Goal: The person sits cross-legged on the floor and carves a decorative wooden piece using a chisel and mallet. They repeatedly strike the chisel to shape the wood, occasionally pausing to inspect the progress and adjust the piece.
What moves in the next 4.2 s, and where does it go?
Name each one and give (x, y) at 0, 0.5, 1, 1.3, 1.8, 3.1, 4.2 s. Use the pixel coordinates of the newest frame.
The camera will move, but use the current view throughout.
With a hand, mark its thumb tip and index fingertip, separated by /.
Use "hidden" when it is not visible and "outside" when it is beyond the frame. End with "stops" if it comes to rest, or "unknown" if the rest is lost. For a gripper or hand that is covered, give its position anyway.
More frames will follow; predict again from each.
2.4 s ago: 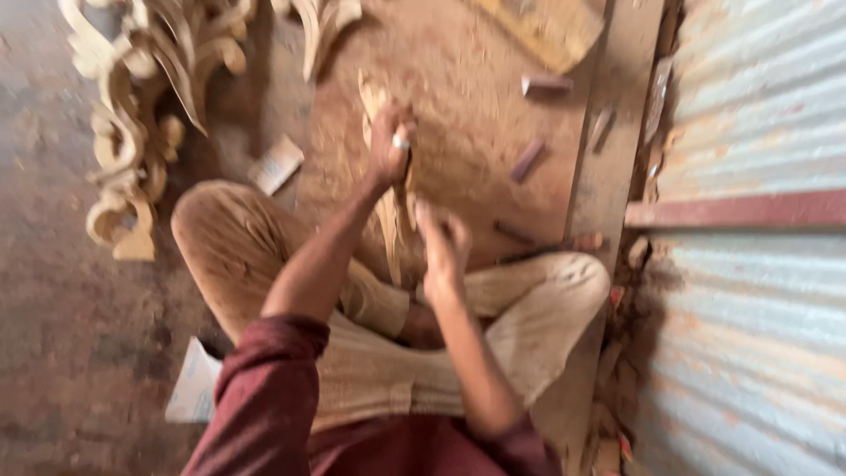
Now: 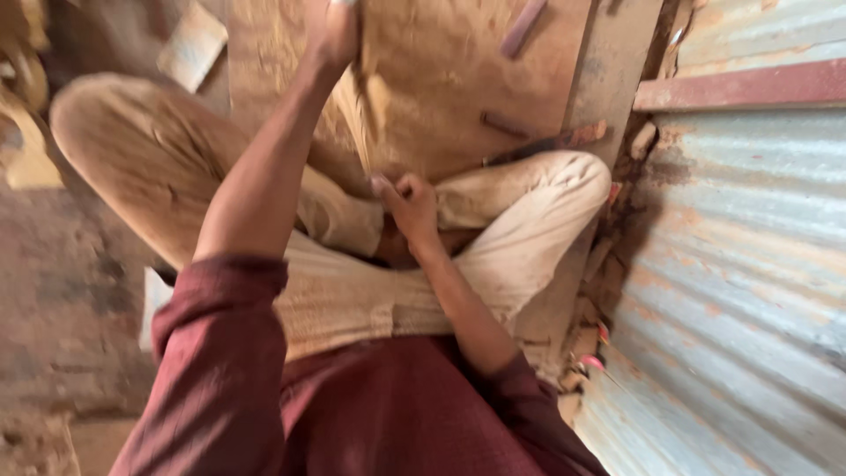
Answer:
carved wooden floral ornament: hidden (386, 113) (398, 148) (399, 151) (404, 147) (366, 119) (362, 101)
folded maroon sandpaper: (379, 181) (450, 170) (451, 174) (451, 180) hidden (408, 148) (410, 161)
right hand: (385, 170)/(404, 191) (458, 166)/(457, 182) (461, 176)/(434, 177) (445, 190)/(432, 184) (438, 187)/(423, 188) (406, 154)/(394, 165) (405, 164)/(394, 176)

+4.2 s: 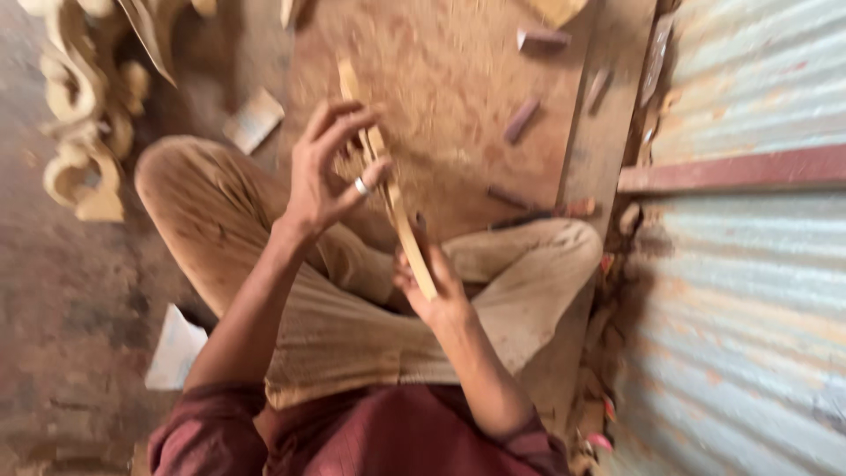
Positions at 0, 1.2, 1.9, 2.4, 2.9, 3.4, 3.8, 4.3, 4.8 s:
carved wooden floral ornament: (383, 169) (382, 184) (383, 178) (382, 187) (378, 189) (375, 208) (369, 217) (362, 220) (366, 197)
folded maroon sandpaper: (420, 225) hidden hidden (346, 256) (404, 219) (435, 178) (419, 203) (416, 208) (423, 202)
left hand: (389, 162)/(373, 118) (403, 214)/(427, 200) (420, 221)/(431, 177) (358, 202)/(395, 160) (346, 188)/(357, 175) (351, 197)/(351, 192) (340, 206)/(348, 194) (343, 223)/(318, 210) (342, 171)/(345, 178)
right hand: (415, 227)/(405, 237) (380, 245)/(363, 258) (375, 249)/(348, 259) (363, 232)/(338, 233) (416, 231)/(413, 226) (444, 194)/(446, 187) (430, 211)/(432, 203) (427, 216)/(429, 207) (434, 212)/(436, 199)

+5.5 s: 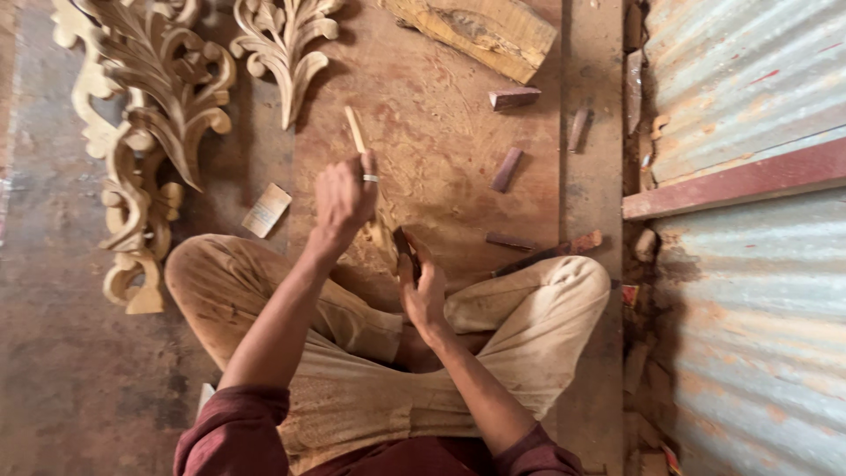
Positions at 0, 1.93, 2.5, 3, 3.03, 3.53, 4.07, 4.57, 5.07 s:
carved wooden floral ornament: (377, 212) (379, 210) (357, 233) (372, 227) (376, 225) (383, 232) (405, 226) (388, 206) (403, 235)
folded maroon sandpaper: (403, 246) (432, 253) (401, 256) (443, 230) (442, 227) (411, 274) (468, 219) (477, 207) (448, 263)
left hand: (372, 154)/(369, 180) (288, 138)/(302, 151) (290, 176)/(303, 184) unknown
right hand: (406, 255)/(408, 232) (421, 265)/(429, 262) (398, 264)/(403, 248) (437, 239)/(440, 223) (438, 238)/(440, 221) (408, 286)/(411, 263) (483, 230)/(457, 220) (440, 212)/(449, 197) (422, 250)/(436, 256)

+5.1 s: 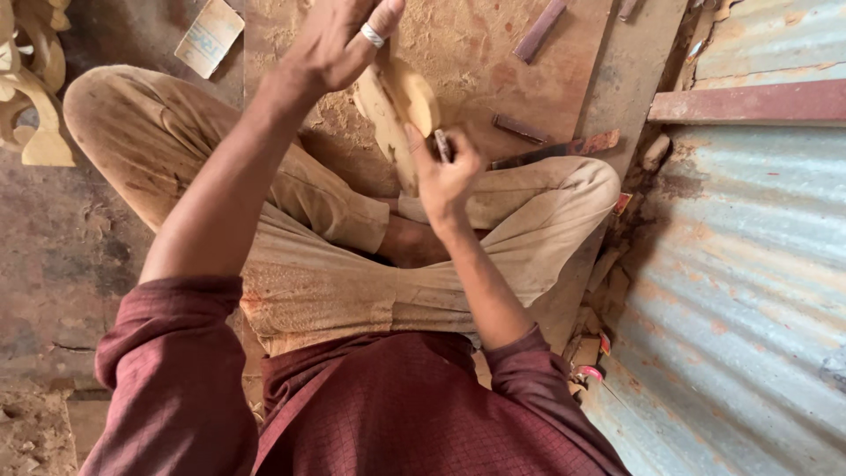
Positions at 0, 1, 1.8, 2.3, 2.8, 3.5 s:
carved wooden floral ornament: (394, 103) hidden (382, 73) stops
folded maroon sandpaper: (443, 145) (400, 115) (396, 78) (393, 76) (391, 73) hidden
right hand: (415, 125)/(429, 135) (405, 113)/(395, 95) (394, 98)/(400, 80) (391, 93)/(390, 97) (397, 97)/(390, 81) (405, 121)/(394, 108)

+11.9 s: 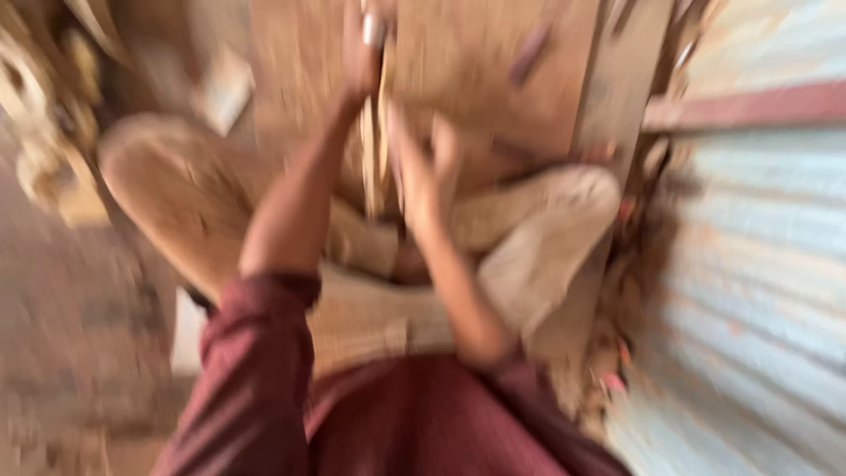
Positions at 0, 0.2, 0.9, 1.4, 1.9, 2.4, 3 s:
folded maroon sandpaper: (395, 152) (393, 141) (389, 156) (394, 133) (390, 165) stops
left hand: (392, 37)/(400, 22) outside/(387, 26) outside/(388, 12) (382, 1)/(386, 35) (379, 2)/(385, 39) outside/(388, 31) outside/(389, 19)

